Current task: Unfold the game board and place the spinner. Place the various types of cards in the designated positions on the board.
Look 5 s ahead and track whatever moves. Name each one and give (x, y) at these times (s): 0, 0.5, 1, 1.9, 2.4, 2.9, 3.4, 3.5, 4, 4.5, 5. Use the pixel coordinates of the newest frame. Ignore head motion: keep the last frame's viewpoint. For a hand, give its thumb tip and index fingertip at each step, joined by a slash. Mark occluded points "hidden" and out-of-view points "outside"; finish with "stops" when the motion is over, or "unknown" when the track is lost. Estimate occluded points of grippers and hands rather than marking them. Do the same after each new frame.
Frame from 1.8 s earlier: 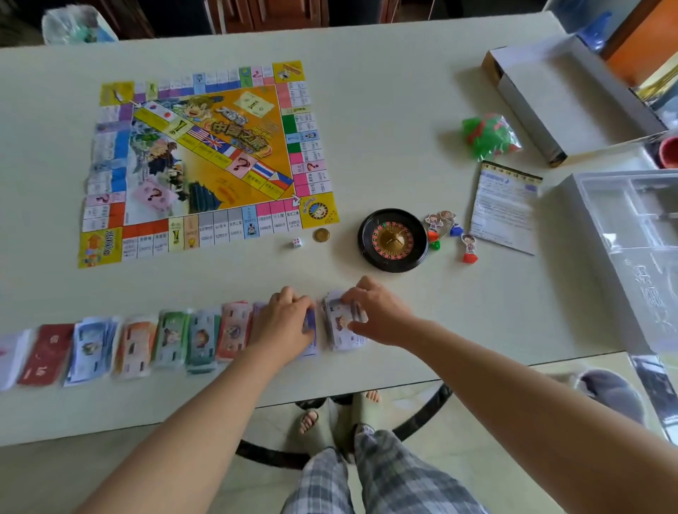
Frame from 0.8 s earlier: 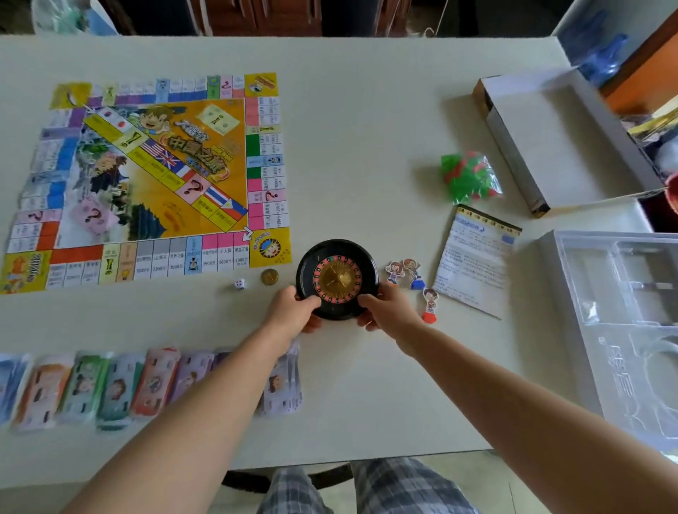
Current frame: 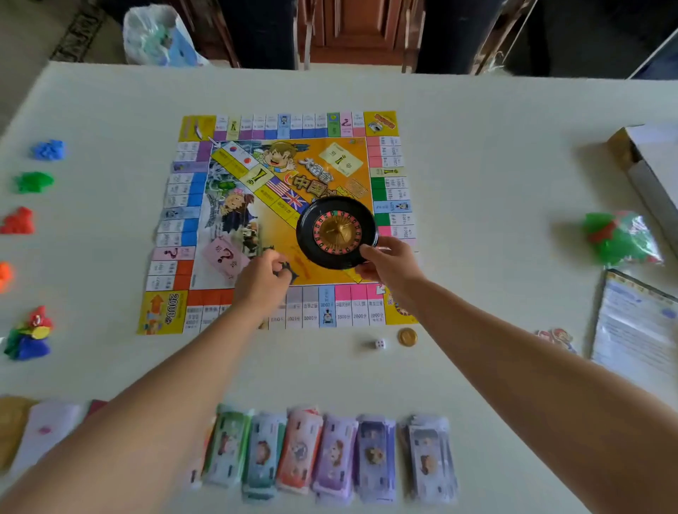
black roulette spinner: (337, 232) (285, 202) stops
small white die: (379, 343) (379, 343) (379, 343) (377, 309) (319, 234) (313, 228) stops
left hand: (287, 267)/(285, 256) (266, 257)/(265, 245) (268, 259)/(265, 243) (387, 313)/(378, 298) (286, 265)/(279, 256) (285, 256)/(285, 231) (382, 301)/(385, 286) (422, 323)/(426, 309) (504, 384)/(511, 356) (489, 380)/(491, 351) (395, 385)/(402, 367)
right hand: (362, 248)/(364, 245) (304, 220)/(313, 214) (304, 229)/(301, 224) (385, 310)/(387, 309) (318, 238)/(323, 235) (315, 228)/(316, 220) (445, 296)/(431, 288) (487, 319)/(474, 311) (574, 377)/(571, 361) (541, 356)/(539, 328) (446, 366)/(437, 342)

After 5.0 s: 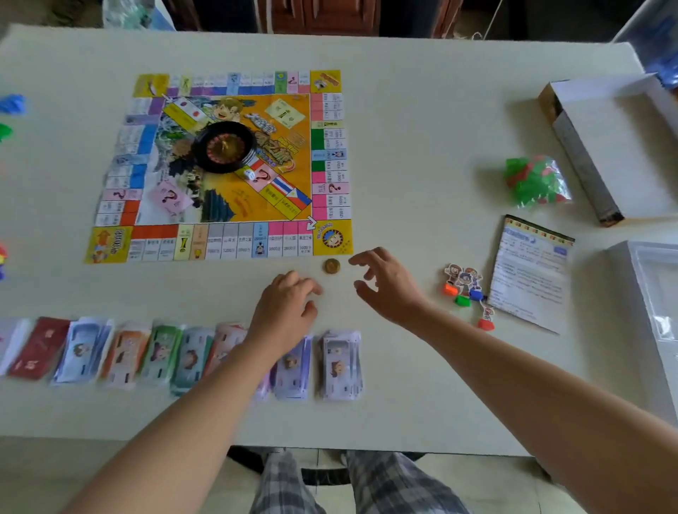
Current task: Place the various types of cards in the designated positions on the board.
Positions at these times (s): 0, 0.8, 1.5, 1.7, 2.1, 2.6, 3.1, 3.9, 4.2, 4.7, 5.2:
yellow card deck: outside outside outside outside outside outside outside (45, 275) (74, 274) (69, 273) (101, 219)
left hand: (310, 300)/(319, 287) (93, 322)/(102, 307) outside outside outside outside outside (15, 284)/(8, 279) (52, 283)/(51, 271) (57, 277)/(52, 271) (81, 206)/(87, 206)
right hand: (357, 284)/(351, 264) (162, 304)/(168, 287) outside/(2, 310) outside outside outside outside (53, 275)/(43, 270) (82, 280)/(78, 264) (88, 268)/(81, 266) (118, 222)/(118, 215)

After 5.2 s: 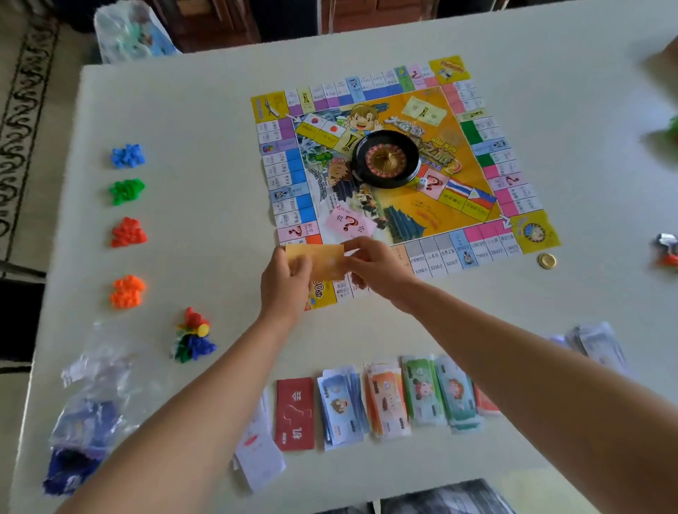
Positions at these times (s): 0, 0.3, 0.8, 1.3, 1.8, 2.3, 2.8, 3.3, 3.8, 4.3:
yellow card deck: (316, 262) (346, 239) (411, 209) (434, 153) (427, 111) stops
white card deck: (257, 447) (257, 447) hidden hidden hidden hidden hidden (257, 433) (255, 427) (252, 434)
left hand: (303, 253)/(304, 252) (332, 234)/(333, 214) (412, 224)/(402, 187) (428, 165)/(430, 122) (412, 122)/(422, 105) (418, 119)/(420, 102) (302, 220)/(310, 214) (247, 426)/(230, 408) (263, 437)/(225, 427) (263, 438)/(219, 425)
right hand: (342, 261)/(338, 254) (377, 241)/(363, 234) (430, 197)/(420, 188) (453, 147)/(452, 140) (442, 111)/(442, 102) (436, 123)/(430, 109) (342, 200)/(325, 205) (283, 391)/(271, 372) (244, 437)/(249, 381) (235, 442)/(241, 388)

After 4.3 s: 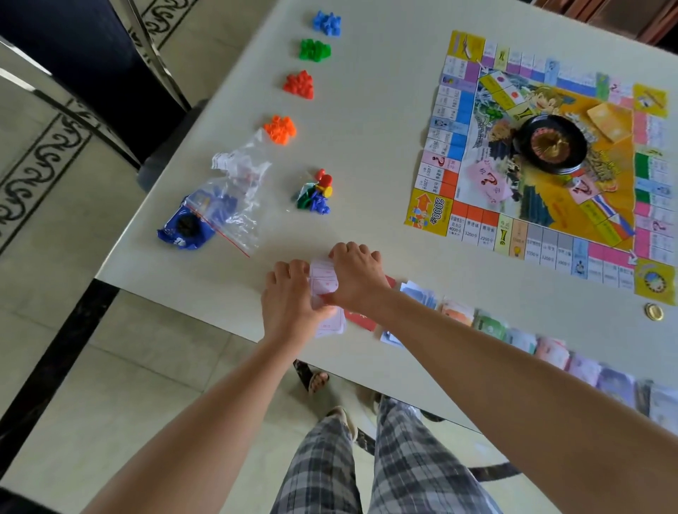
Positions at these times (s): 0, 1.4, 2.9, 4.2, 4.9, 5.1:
white card deck: (325, 295) (350, 253) (402, 206) (519, 110) stops
left hand: (332, 304)/(302, 273) (344, 261)/(332, 234) (385, 206)/(377, 197) (500, 123)/(509, 116) (465, 130)/(468, 125) (403, 193)/(410, 190)
right hand: (313, 290)/(333, 256) (361, 254)/(349, 241) (420, 203)/(413, 189) (533, 104)/(534, 94) (514, 93)/(497, 92) (454, 162)/(435, 163)

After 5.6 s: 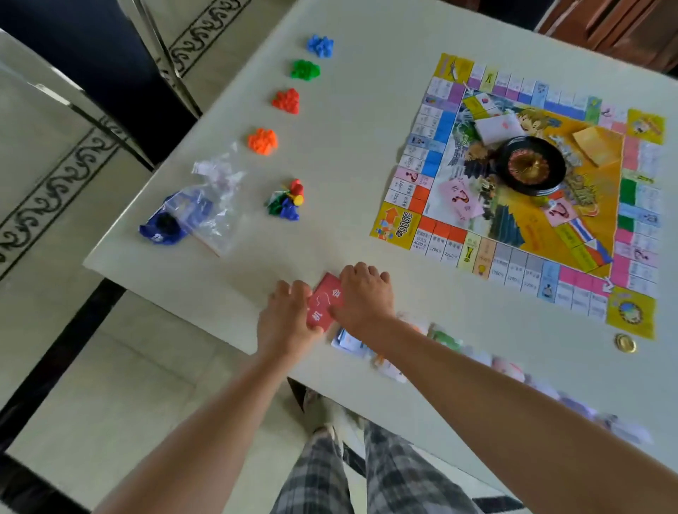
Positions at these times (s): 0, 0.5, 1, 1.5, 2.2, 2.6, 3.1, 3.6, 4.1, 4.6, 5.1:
red card deck: (323, 302) (323, 301) (323, 302) (331, 283) (395, 244) (457, 200) stops
stack of blue play money: (351, 341) (351, 341) (351, 341) (351, 341) (351, 341) (351, 341) (351, 341) (351, 341) (351, 341) (360, 325) (359, 325)
left hand: (321, 321)/(307, 295) (322, 321)/(303, 295) (319, 325)/(305, 293) (313, 292)/(316, 281) (389, 237)/(385, 235) (441, 200)/(431, 185) (441, 207)/(455, 195) (433, 209)/(459, 189) (354, 290)/(359, 291) (350, 351)/(339, 318) (354, 350)/(340, 315)
right hand: (334, 297)/(345, 277) (327, 292)/(344, 275) (323, 292)/(326, 280) (345, 286)/(334, 273) (410, 242)/(408, 236) (476, 210)/(478, 206) (474, 201)/(478, 197) (464, 207)/(463, 199) (404, 274)/(402, 260) (363, 329)/(384, 290) (369, 328)/(374, 305)

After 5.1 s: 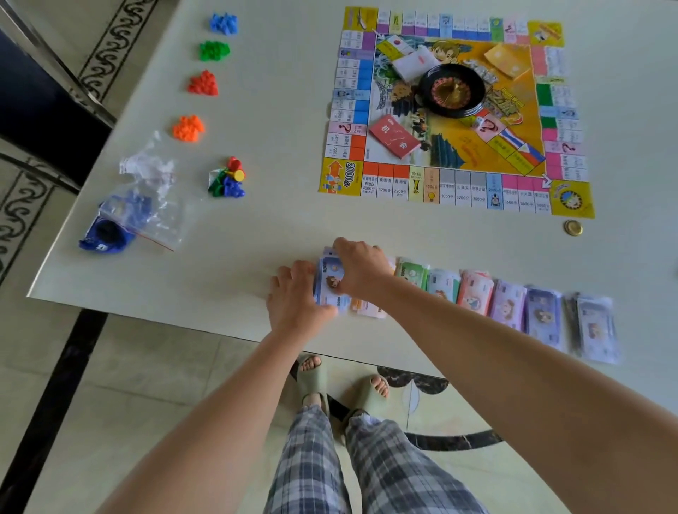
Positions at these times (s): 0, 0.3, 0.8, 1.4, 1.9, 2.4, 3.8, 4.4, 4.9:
stack of blue play money: (332, 281) (320, 256) (319, 261) (323, 266) (338, 262) (376, 248) (352, 176) (272, 100) (331, 51)
single blue play banknote: hidden hidden hidden hidden hidden hidden (374, 159) (304, 98) (308, 102)
left hand: (332, 304)/(311, 276) (308, 268)/(306, 270) (305, 280)/(304, 255) (301, 282)/(310, 267) (343, 268)/(347, 264) (387, 253)/(393, 250) (368, 175)/(371, 173) (280, 103)/(281, 105) (341, 53)/(343, 56)
right hand: (339, 278)/(339, 255) (322, 267)/(334, 244) (330, 261)/(318, 249) (324, 249)/(315, 249) (334, 227)/(331, 236) (387, 236)/(395, 242) (379, 163)/(380, 171) (313, 107)/(320, 102) (352, 41)/(353, 39)

